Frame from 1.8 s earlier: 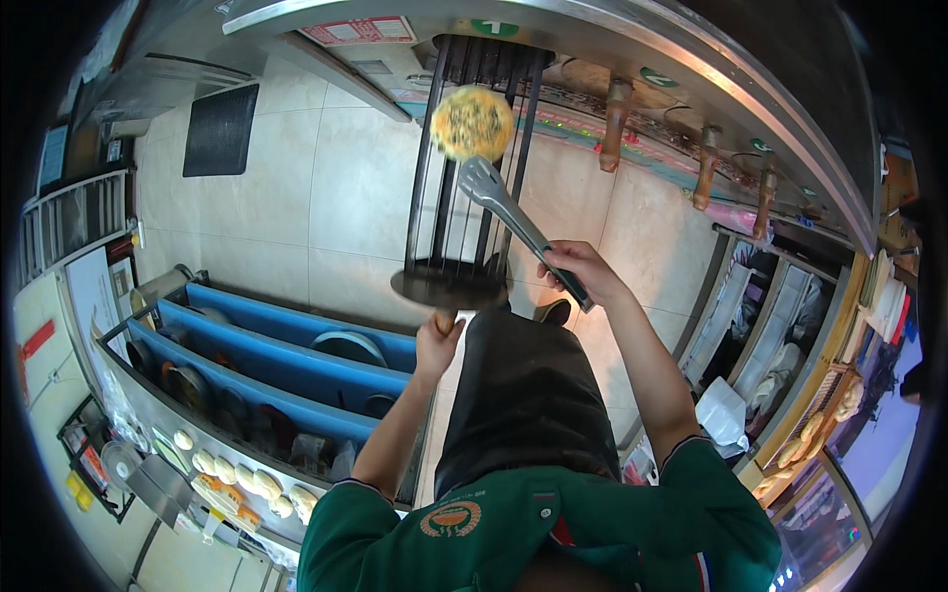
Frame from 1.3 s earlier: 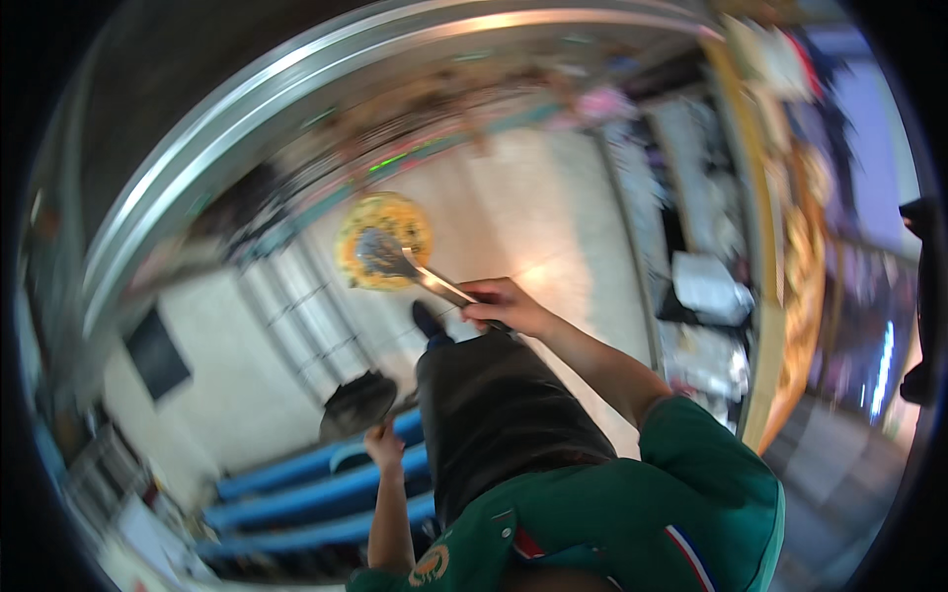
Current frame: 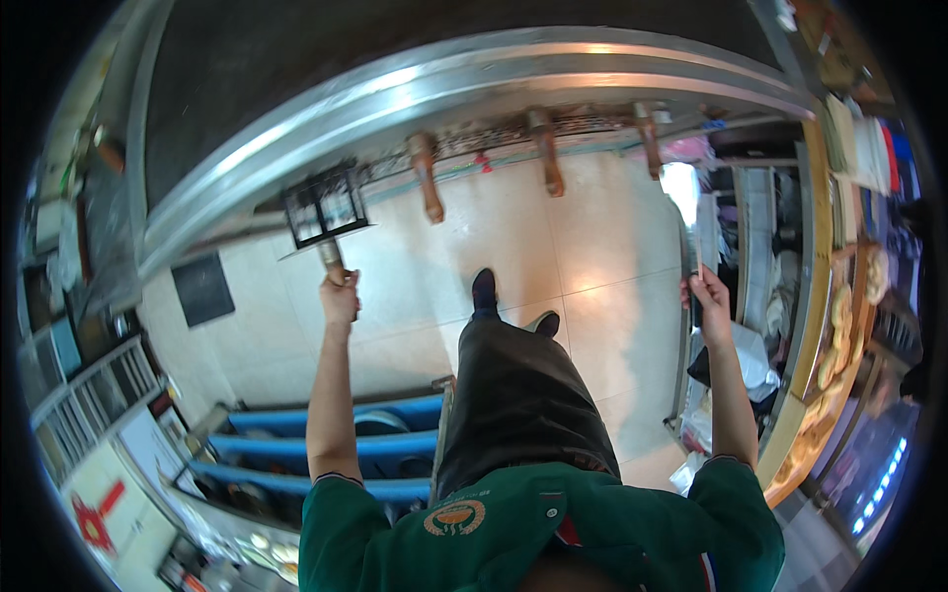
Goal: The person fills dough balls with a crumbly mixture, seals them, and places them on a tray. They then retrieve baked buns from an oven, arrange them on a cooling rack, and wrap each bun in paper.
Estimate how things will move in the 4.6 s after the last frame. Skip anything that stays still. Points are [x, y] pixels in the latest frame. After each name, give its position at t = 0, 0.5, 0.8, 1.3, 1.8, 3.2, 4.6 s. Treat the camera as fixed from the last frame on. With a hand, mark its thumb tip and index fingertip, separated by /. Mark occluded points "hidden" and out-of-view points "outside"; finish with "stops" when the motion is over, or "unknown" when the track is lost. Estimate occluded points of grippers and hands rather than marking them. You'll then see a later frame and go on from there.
metal tongs: [692, 244] [724, 302] [756, 339] [717, 334] [721, 325] [821, 420] [789, 447]
pale sesame bun: hidden hidden hidden hidden hidden [828, 395] [850, 369]
left hand: [357, 271]/[351, 278] [325, 195]/[304, 189] [497, 173]/[469, 148] [638, 171]/[605, 139] [604, 129]/[597, 142] [817, 194]/[795, 174] [817, 202]/[819, 186]
right hand: [694, 278]/[685, 265] [719, 338]/[720, 327] [750, 367]/[753, 359] [720, 363]/[718, 350] [724, 361]/[724, 347] [812, 434]/[817, 432] [784, 459]/[779, 457]

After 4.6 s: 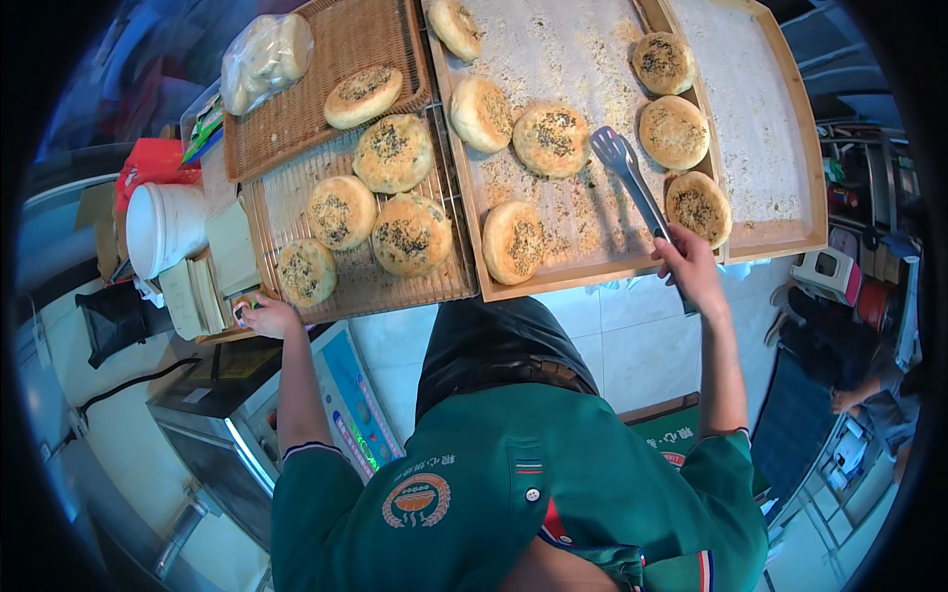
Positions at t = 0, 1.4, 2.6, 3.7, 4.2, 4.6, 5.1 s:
metal tongs: [643, 204] [699, 182] [577, 200] [529, 250] [442, 273] [316, 211] [346, 274]
large browned seeded bun: [410, 234] [410, 234] [410, 234] [410, 234] [408, 235] [267, 165] [263, 142]
golden sesame bun: [512, 241] [512, 241] [537, 255] [502, 186] stops
left hand: [257, 293]/[244, 307] [256, 290]/[247, 306] [260, 287]/[245, 303] [262, 286]/[245, 302] [263, 281]/[246, 289] stops
right hand: [656, 241]/[656, 234] [724, 230]/[730, 200] [612, 144]/[583, 146] [608, 252]/[577, 222] [472, 322]/[466, 309] [331, 227]/[333, 236] [386, 289]/[377, 288]

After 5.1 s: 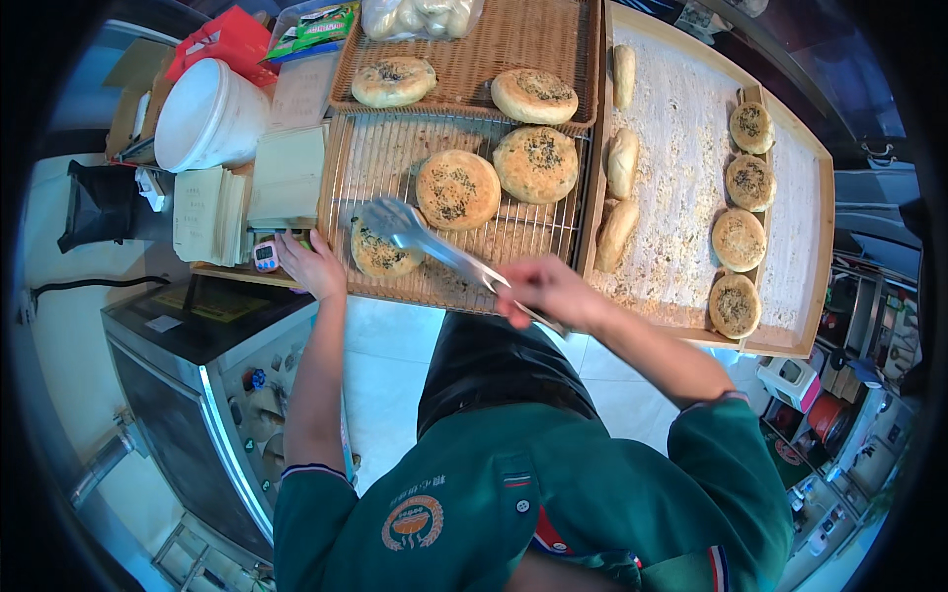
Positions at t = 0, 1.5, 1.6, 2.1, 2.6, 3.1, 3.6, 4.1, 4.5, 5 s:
metal tongs: [456, 262] [741, 371] [743, 369] [697, 388] [427, 285] [563, 89] [601, 169] [410, 195] [312, 220] [312, 220]
greenish seeded bun: [385, 247] [385, 247] [385, 247] [385, 247] [384, 231] [513, 33] [540, 28] stops
golden seeded bun: [458, 189] [704, 322] [706, 319] [695, 320] stops
left hand: [313, 230]/[288, 229] [299, 225]/[276, 227] [300, 225]/[277, 227] [306, 225]/[281, 228] [309, 231]/[284, 231] [310, 232]/[284, 232] [357, 258]/[354, 262] [477, 336]/[497, 295] [407, 302]/[394, 253] [221, 321]/[246, 232]
right hand: [502, 293]/[485, 288] [734, 374]/[723, 386] [736, 371]/[726, 382] [697, 429]/[687, 418] [446, 312]/[439, 307] [565, 104]/[555, 115] [616, 212]/[604, 199] [435, 253]/[458, 185] [429, 236]/[432, 194] [302, 171]/[303, 178]

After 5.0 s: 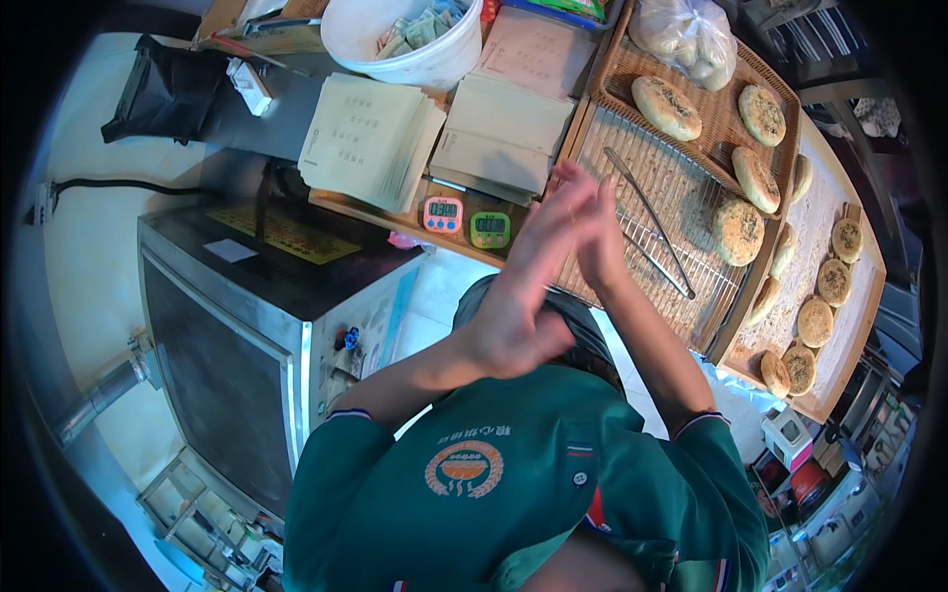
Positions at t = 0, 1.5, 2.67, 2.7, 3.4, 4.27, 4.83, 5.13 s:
metal tongs: [649, 237] [739, 317] [756, 362] [757, 364] [706, 333] [807, 367] [798, 351] [700, 322]
golden sesame bun: [763, 302] [763, 302] [767, 302] [770, 303] [681, 244] [695, 222] hidden hidden
flat lightly seeded bun: [815, 321] [815, 321] [815, 321] [815, 321] [815, 321] [814, 318] [818, 294] [679, 248]
brown paper bag: hidden [723, 238] [726, 255] [722, 254] [703, 237] [710, 218] stops
brown paper bag: hidden hidden hidden hidden hidden [477, 152] [354, 133] [611, 214]
left hand: [567, 331]/[584, 220] [696, 261]/[690, 263] [706, 268]/[702, 277] [705, 267]/[700, 276] [690, 266]/[680, 273] [600, 189]/[591, 165] [361, 144]/[349, 145] [572, 227]/[571, 221]
right hand: [613, 167]/[562, 157] [714, 360]/[721, 332] [742, 371]/[733, 365] [741, 372]/[733, 366] [690, 330]/[678, 318] [802, 381]/[800, 379] [785, 379]/[781, 365] [702, 365]/[695, 338]

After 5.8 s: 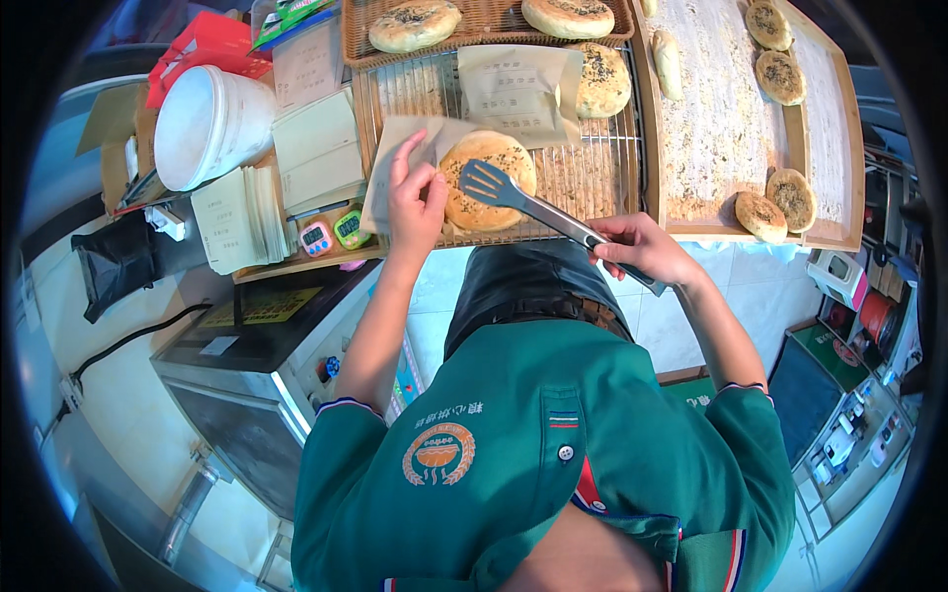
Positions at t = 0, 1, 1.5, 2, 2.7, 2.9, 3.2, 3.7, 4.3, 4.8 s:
metal tongs: [554, 221] [531, 215] [529, 200] [541, 175] [545, 173] [572, 159] [572, 87] [571, 164] [532, 194] [631, 185]
flat lightly seeded bun: [486, 181] [475, 180] [482, 172] [438, 128] [452, 125] stops
brown paper bag: [410, 170] [426, 208] [395, 132] [423, 126] [421, 118] stops
brown paper bag: [225, 222] [225, 222] [225, 222] [225, 222] [225, 222] [225, 222] [225, 222] [221, 214] [218, 218] [547, 100]
left hand: [444, 178]/[438, 188] [453, 132]/[450, 127] [499, 138]/[496, 136] [413, 175]/[429, 171] [439, 162]/[452, 161] [526, 222]/[522, 193] [394, 202]/[379, 200] [236, 228]/[228, 234] [227, 228]/[223, 231] [548, 130]/[543, 141]
right hand: [593, 250]/[578, 239] [565, 247]/[555, 223] [572, 226]/[562, 195] [549, 184]/[536, 177] [586, 211]/[579, 186] [584, 213]/[589, 176] [580, 147]/[581, 110] [608, 236]/[616, 198] [586, 263]/[592, 212] [656, 260]/[657, 217]

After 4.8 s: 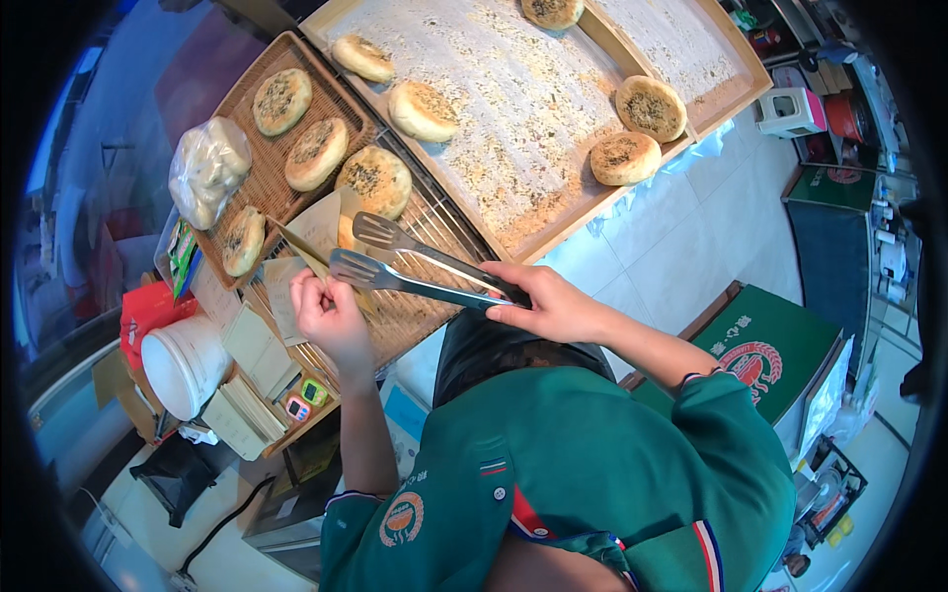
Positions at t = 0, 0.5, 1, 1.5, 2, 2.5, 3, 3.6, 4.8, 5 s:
metal tongs: [430, 269] [517, 215] [483, 154] [472, 233] [471, 253] [461, 250] [554, 193] [554, 149] [519, 258] [515, 269]
large pale seeded bun: [375, 182] [375, 182] [375, 182] [375, 182] [375, 182] [375, 182] [375, 182] [375, 182] [451, 229] [457, 245]
golden sesame bun: [424, 111] [424, 111] [431, 89] [397, 209] [392, 241] [389, 239] [458, 145] hidden [498, 111] [498, 111]
brown paper bag: [318, 266] [273, 233] [320, 203] [320, 212] [308, 243] [343, 254] [461, 97] [489, 86] stops
brown paper bag: [234, 420] [234, 420] [234, 420] [234, 420] [234, 420] [234, 420] [234, 420] [233, 429] [369, 237] [378, 238]
left hand: [338, 283]/[337, 297] [268, 267]/[276, 281] [351, 218]/[352, 232] [354, 224]/[357, 240] [367, 261]/[362, 276] [366, 191]/[364, 189] [406, 155]/[407, 155] [234, 391]/[228, 392] [407, 246]/[405, 246] [428, 258]/[421, 269]
right hand: [492, 314]/[480, 269] [548, 244]/[528, 237] [504, 181]/[493, 187] [529, 264]/[518, 240] [520, 274]/[499, 260] [514, 268]/[497, 250] [573, 215]/[551, 196] [563, 142]/[548, 152] [549, 294]/[543, 266] [552, 302]/[543, 276]

